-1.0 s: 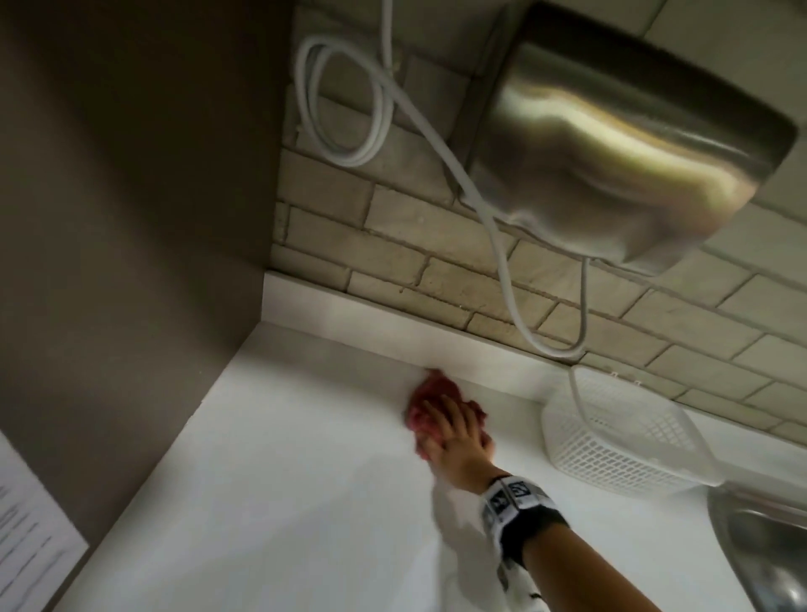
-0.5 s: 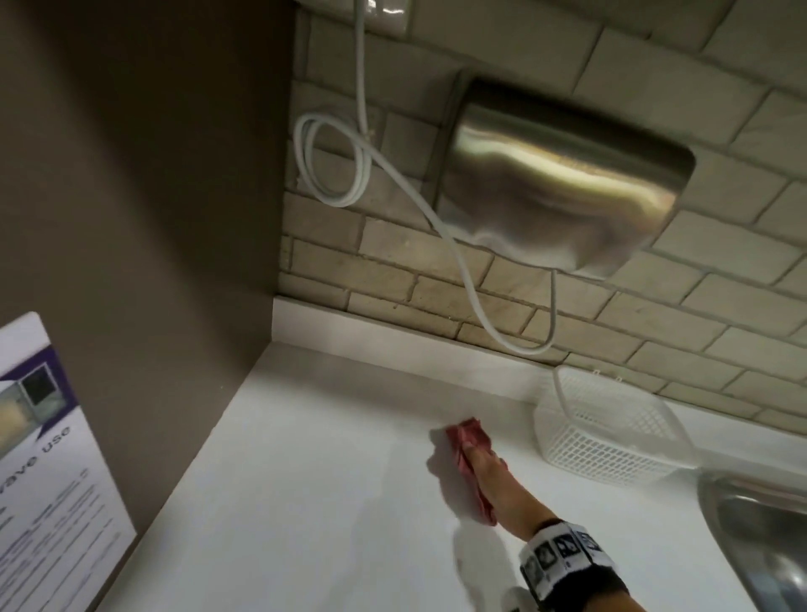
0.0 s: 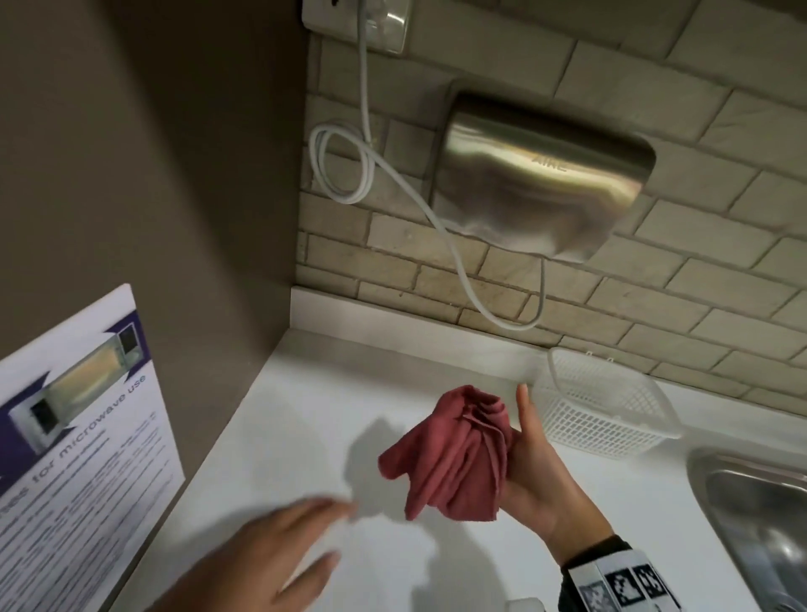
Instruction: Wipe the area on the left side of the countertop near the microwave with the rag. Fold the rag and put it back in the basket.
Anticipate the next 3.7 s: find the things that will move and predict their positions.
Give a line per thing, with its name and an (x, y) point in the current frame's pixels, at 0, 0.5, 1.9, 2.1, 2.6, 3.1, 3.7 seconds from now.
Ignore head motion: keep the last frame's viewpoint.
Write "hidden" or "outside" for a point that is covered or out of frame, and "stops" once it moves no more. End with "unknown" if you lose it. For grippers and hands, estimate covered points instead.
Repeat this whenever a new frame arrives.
red cloth rag: hidden (426, 540) (385, 455) (384, 450) (388, 473) (395, 468) (396, 464)

